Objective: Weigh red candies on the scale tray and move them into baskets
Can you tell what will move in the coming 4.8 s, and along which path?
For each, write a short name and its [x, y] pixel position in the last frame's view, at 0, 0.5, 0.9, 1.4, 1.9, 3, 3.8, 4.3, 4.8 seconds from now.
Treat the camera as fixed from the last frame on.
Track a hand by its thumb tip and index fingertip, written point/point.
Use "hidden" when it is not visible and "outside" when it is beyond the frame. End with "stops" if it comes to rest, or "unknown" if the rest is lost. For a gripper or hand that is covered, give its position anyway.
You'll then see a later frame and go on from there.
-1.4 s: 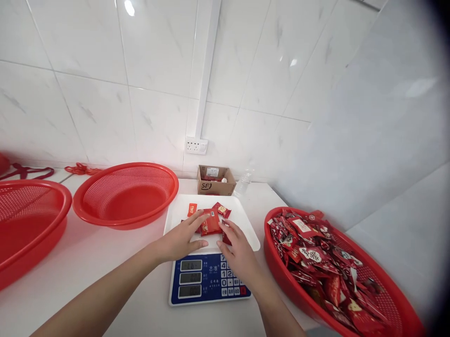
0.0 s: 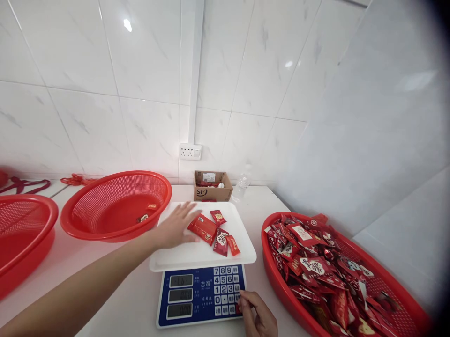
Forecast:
large red candy packet: [203, 228] [212, 233] [212, 234] [195, 220] [172, 221] [129, 223] stops
left hand: [198, 238]/[201, 210] [217, 256]/[228, 226] [222, 252]/[221, 230] [205, 232]/[202, 218] [160, 211]/[158, 196] [233, 250]/[223, 243] [143, 223]/[138, 204] [184, 248]/[191, 228] unknown
right hand: [242, 301]/[238, 295] [242, 299]/[237, 294] [245, 301]/[240, 294] [245, 300]/[240, 294] [244, 301]/[239, 294] [242, 302]/[237, 296] [250, 301]/[244, 291] [292, 277]/[302, 252] [294, 266]/[296, 259]

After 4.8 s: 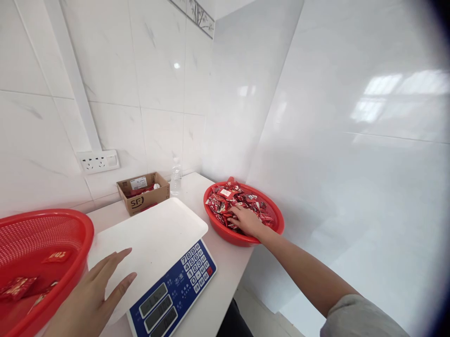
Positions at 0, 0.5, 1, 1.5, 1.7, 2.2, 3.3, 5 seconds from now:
flat red candy packet: hidden hidden hidden [160, 222] [157, 231] [142, 239] stops
red and white patterned candy packet: hidden hidden hidden [136, 247] [140, 258] [140, 258] [158, 254] [167, 243]
maroon candy packet: hidden hidden [210, 192] [168, 206] [171, 205] [169, 211] [156, 226] [156, 226]
small orange candy packet: hidden hidden hidden hidden [172, 221] [168, 231] stops
right hand: [230, 218]/[229, 214] [235, 201]/[237, 195] [203, 194]/[205, 190] [159, 210]/[160, 206] [163, 210]/[164, 208] [163, 217]/[160, 212] [155, 268]/[148, 232] unknown

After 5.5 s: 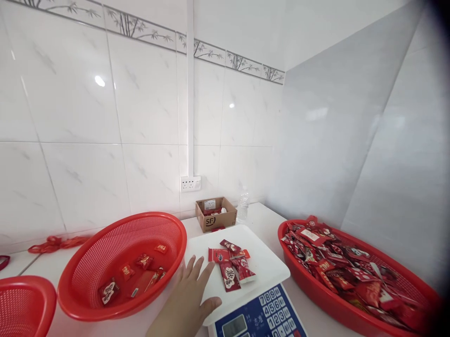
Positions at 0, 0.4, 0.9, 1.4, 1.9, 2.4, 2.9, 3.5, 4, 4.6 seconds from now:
left hand: [219, 296]/[214, 262] [223, 306]/[217, 264] [229, 324]/[223, 273] [231, 322]/[225, 276] [227, 314]/[222, 274] [233, 317]/[231, 279] [267, 311]/[251, 274] [271, 300]/[259, 273] [271, 305]/[257, 275] [258, 275]/[240, 244]

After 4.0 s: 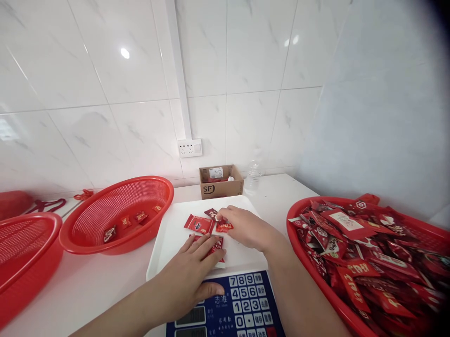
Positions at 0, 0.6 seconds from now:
left hand: [226, 291]/[229, 253] [224, 253]/[219, 215]
right hand: [230, 227]/[218, 225] [229, 206]/[219, 202]

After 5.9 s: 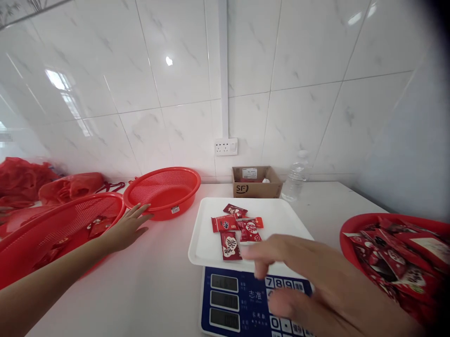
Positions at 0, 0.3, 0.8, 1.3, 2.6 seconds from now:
flat red candy packet: [224, 224] [224, 224] [237, 226] [221, 241] hidden
dark red candy packet with white label: [230, 245] [230, 245] [237, 242] [220, 219] hidden
small orange candy packet: [256, 223] hidden hidden hidden [272, 225]
left hand: [146, 228]/[153, 218] [183, 229]/[189, 218] [247, 249]/[242, 220] [227, 224]/[221, 211] [268, 231]/[263, 225]
right hand: [270, 292]/[246, 257] [258, 220]/[246, 211] [249, 242]/[237, 220] [249, 240]/[241, 224] [270, 202]/[258, 196]

